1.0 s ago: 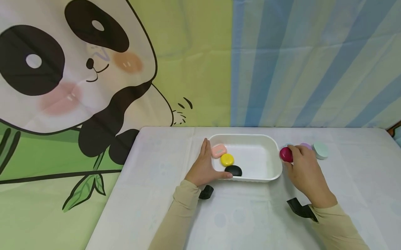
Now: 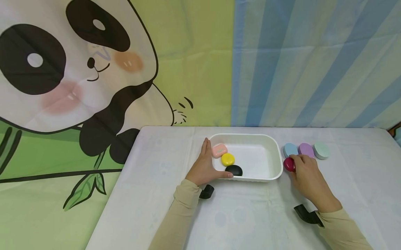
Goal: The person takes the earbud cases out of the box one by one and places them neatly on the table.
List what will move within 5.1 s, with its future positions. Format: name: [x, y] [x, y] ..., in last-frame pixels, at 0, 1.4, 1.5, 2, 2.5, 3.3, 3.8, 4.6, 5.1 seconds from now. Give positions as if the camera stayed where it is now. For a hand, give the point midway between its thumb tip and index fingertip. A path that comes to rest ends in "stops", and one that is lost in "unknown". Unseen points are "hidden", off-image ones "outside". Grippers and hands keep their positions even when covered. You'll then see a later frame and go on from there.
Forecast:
right hand: [291, 165] [292, 169] [291, 169] [287, 162] [273, 157] [242, 159] [234, 165] [237, 166] [235, 168]

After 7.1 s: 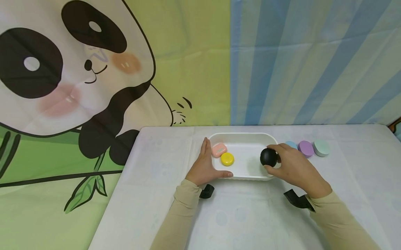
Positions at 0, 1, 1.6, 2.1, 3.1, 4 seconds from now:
black oval earbud case: [269, 158] [301, 162] [310, 167] [311, 169] hidden [312, 165]
right hand: [266, 159] [299, 164] [308, 169] [308, 170] [282, 155] [231, 157]

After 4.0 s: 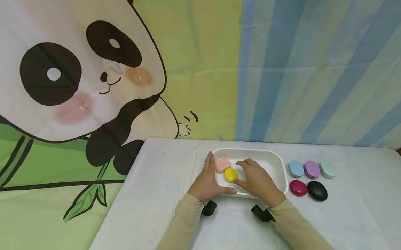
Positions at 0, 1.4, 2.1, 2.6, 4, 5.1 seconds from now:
yellow round earbud case: [231, 175] [235, 172] [244, 171] [259, 170] [303, 177] [334, 185]
right hand: [234, 174] [234, 173] [243, 174] [257, 172] [302, 180] [335, 187]

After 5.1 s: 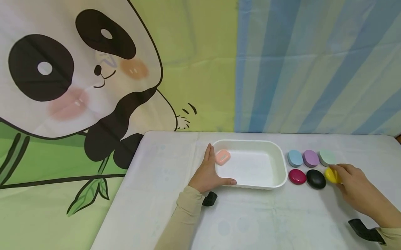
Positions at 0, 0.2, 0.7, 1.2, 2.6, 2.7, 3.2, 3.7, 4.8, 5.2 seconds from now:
right hand: [333, 177] [333, 178] [333, 180] [320, 172] [251, 158] [246, 158] [232, 158] [224, 157] [221, 159] [221, 160]

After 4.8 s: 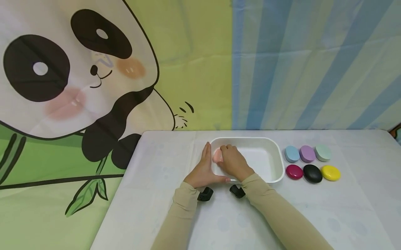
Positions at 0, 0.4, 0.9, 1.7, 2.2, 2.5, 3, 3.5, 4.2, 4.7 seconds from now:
pink rectangular earbud case: [218, 155] [218, 156] [220, 156] [229, 155] [235, 155] [240, 157] [249, 162] [263, 169] [286, 180] [294, 189]
right hand: [219, 157] [219, 158] [222, 156] [229, 155] [234, 157] [240, 159] [249, 165] [263, 172] [285, 184] [292, 193]

